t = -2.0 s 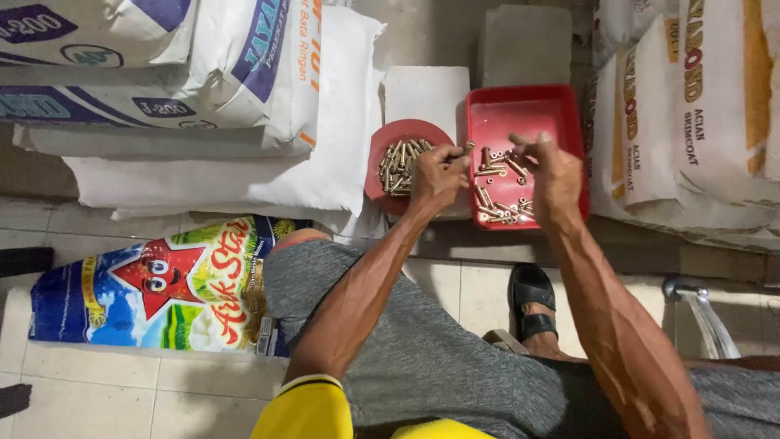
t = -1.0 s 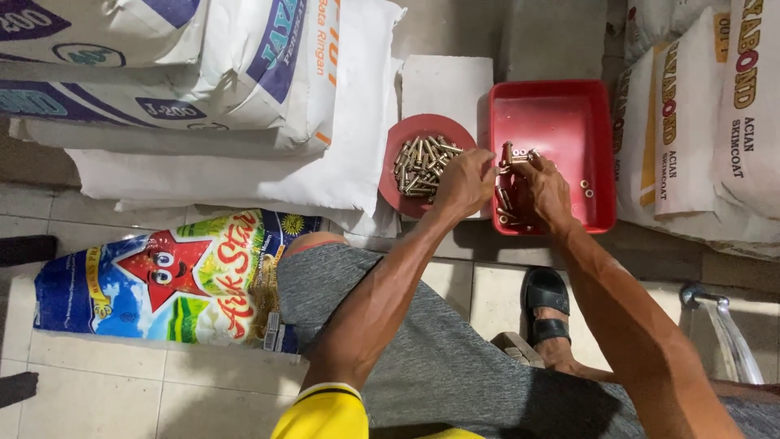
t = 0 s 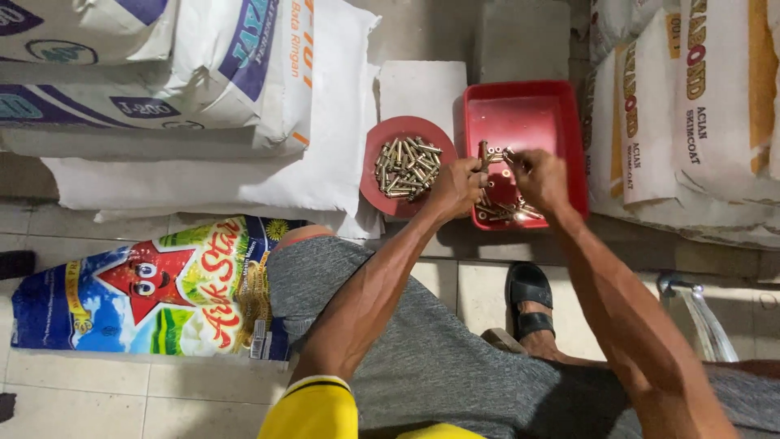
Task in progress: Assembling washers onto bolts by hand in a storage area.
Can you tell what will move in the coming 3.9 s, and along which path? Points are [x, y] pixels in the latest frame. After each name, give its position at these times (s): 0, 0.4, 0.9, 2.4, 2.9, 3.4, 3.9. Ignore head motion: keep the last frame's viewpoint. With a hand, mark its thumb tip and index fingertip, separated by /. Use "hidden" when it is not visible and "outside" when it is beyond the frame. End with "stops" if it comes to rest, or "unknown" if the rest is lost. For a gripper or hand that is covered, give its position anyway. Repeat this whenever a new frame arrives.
brass anchor bolt: [483, 156] [479, 170] [483, 170] [510, 159] [569, 166] [558, 154] [530, 136]
left hand: [483, 179]/[484, 170] [479, 183]/[480, 175] [484, 180]/[483, 172] [495, 171]/[498, 180] [543, 178]/[546, 185] [543, 163]/[550, 164] [519, 151]/[527, 156]
right hand: [510, 165]/[508, 161] [516, 175]/[507, 171] [500, 179]/[500, 174] [521, 161]/[517, 149] [585, 157]/[595, 170] [615, 119]/[573, 140] [580, 110]/[562, 125]

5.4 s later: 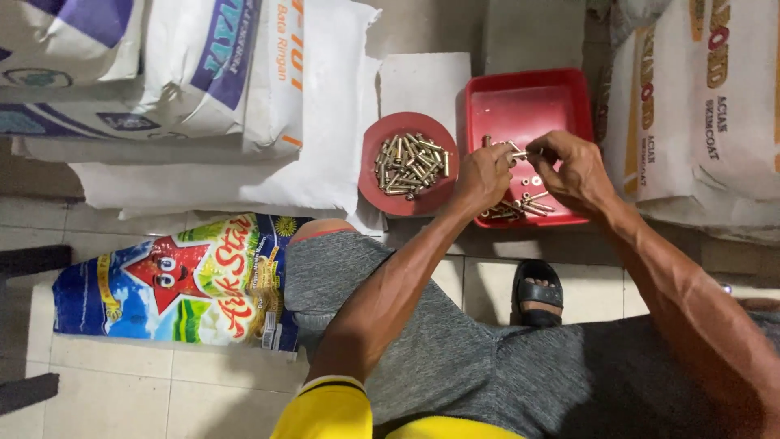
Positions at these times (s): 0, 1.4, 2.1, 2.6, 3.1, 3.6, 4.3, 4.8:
brass anchor bolt: [516, 155] [509, 162] [495, 153] [496, 161] [505, 166] [503, 168] [507, 164] [508, 159]
left hand: [512, 166]/[517, 153] [509, 175]/[508, 170] [493, 164]/[495, 161] [483, 171]/[491, 166] [496, 180]/[498, 177] [491, 183]/[493, 181] [496, 175]/[502, 174] [495, 172]/[499, 172]
right hand: [530, 159]/[525, 150] [513, 154]/[521, 144] [522, 172]/[519, 161] [520, 152]/[517, 140] [520, 162]/[516, 155] [521, 165]/[519, 161] [517, 156]/[516, 155] [529, 156]/[528, 153]

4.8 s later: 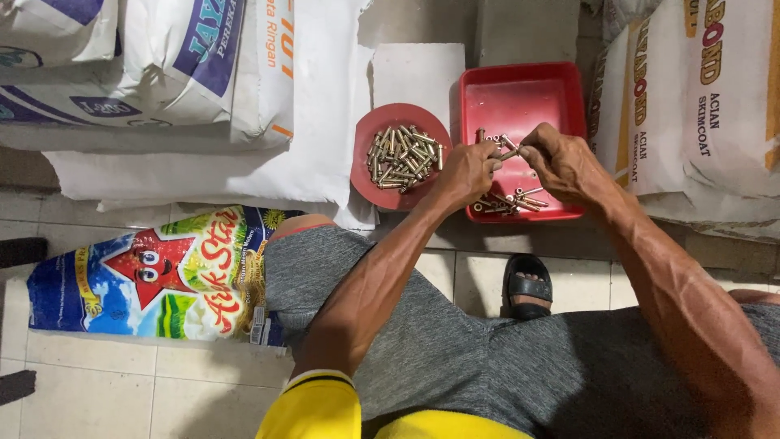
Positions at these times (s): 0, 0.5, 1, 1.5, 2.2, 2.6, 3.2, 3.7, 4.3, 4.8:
brass anchor bolt: [507, 155] [511, 154] [513, 153] [503, 137] [441, 150] hidden hidden hidden hidden hidden
brass anchor bolt: hidden hidden hidden hidden [510, 146] [514, 141] [511, 131] [494, 133] [421, 118] [421, 118]
brass anchor bolt: hidden hidden hidden hidden hidden hidden hidden hidden [499, 164] [503, 138]
left hand: [494, 167]/[497, 168] [500, 163]/[505, 161] [497, 163]/[501, 165] [489, 150]/[495, 153] [452, 150]/[441, 144] [469, 160]/[463, 152] [495, 127]/[493, 124] [479, 125]/[475, 128] [454, 144]/[449, 143] [511, 148]/[501, 137]
right hand: [529, 152]/[528, 148] [527, 152]/[519, 144] [536, 130]/[521, 148] [542, 113]/[519, 125] [524, 151]/[518, 145] [523, 150]/[525, 144] [519, 141]/[524, 123] [506, 126]/[500, 152] [504, 171]/[503, 161] [500, 151]/[503, 140]

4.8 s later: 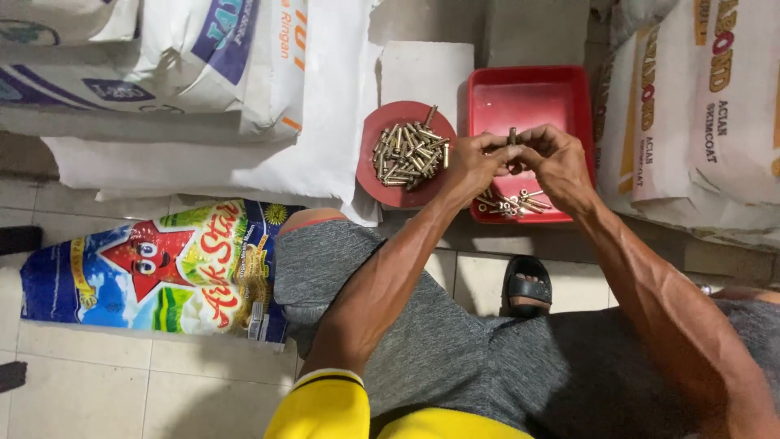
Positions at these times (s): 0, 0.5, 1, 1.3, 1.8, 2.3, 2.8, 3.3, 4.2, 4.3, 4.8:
brass anchor bolt: [512, 138] [499, 131] [504, 133] [490, 128] [445, 154] [445, 154] [445, 154] [445, 154] [445, 154] [445, 154] hidden
brass anchor bolt: hidden hidden hidden hidden hidden [511, 166] [494, 157] [495, 157] [515, 152] [518, 154] [532, 120]
left hand: [521, 147]/[511, 136] [505, 140]/[497, 139] [489, 129]/[484, 133] [478, 129]/[471, 126] [424, 126]/[415, 123] [506, 176]/[508, 176] [498, 170]/[495, 177] [497, 172]/[499, 170] [513, 164]/[509, 156] [520, 160]/[521, 153] [540, 142]/[538, 132]
right hand: [510, 150]/[513, 139] [505, 152]/[506, 132] [514, 143]/[519, 128] [516, 127]/[505, 154] [554, 187]/[544, 175] [528, 172]/[526, 160] [522, 175]/[518, 169] [526, 180]/[517, 174] [522, 145]/[534, 136] [529, 148]/[541, 136] [544, 152]/[533, 142]

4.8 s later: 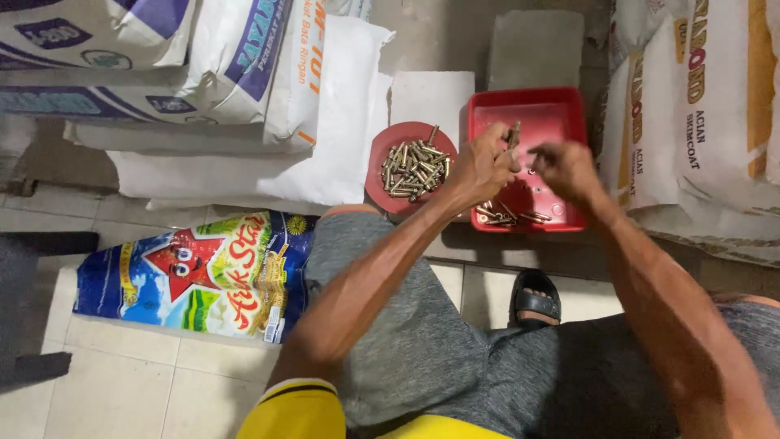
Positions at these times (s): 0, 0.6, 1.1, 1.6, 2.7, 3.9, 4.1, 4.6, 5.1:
brass anchor bolt: [513, 134] [501, 162] [507, 166] [511, 161] [482, 153] hidden hidden hidden hidden
brass anchor bolt: hidden hidden hidden hidden hidden [488, 161] [494, 156] [456, 161] hidden
small metal nut: hidden [530, 151] [517, 166] [520, 158] [489, 149] hidden hidden hidden hidden
left hand: [521, 153]/[520, 145] [495, 177]/[500, 179] [497, 183]/[498, 185] [497, 176]/[495, 181] [474, 166]/[477, 171] [473, 161]/[472, 151] [480, 154]/[478, 153] [452, 157]/[447, 156] [476, 178]/[468, 167]
right hand: [534, 166]/[524, 158] [528, 159]/[530, 142] [520, 167]/[520, 159] [533, 150]/[523, 191] [530, 128]/[502, 161] [500, 163]/[500, 155] [506, 156]/[506, 155] [498, 173]/[499, 186] [518, 203]/[517, 191]

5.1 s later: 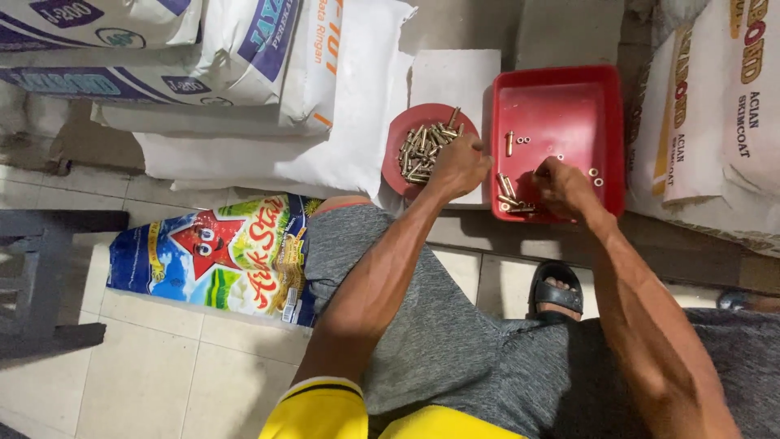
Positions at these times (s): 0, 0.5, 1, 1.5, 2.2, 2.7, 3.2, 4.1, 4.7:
brass anchor bolt: hidden [514, 154] [501, 134] [511, 128] [514, 153] [509, 150] [506, 153] [502, 157] [506, 133]
left hand: [494, 160]/[486, 149] [512, 169]/[517, 164] [498, 152]/[496, 145] [509, 144]/[511, 138] [512, 165]/[514, 160] [513, 160]/[518, 157] [505, 169]/[507, 168] [486, 177]/[483, 180] [499, 151]/[489, 163]
right hand: [539, 188]/[538, 174] [522, 158]/[521, 145] [607, 165]/[607, 173] [600, 171]/[595, 180] [521, 147]/[534, 137] [514, 147]/[531, 114] [565, 169]/[561, 161] [516, 156]/[519, 156] [546, 103]/[514, 143]

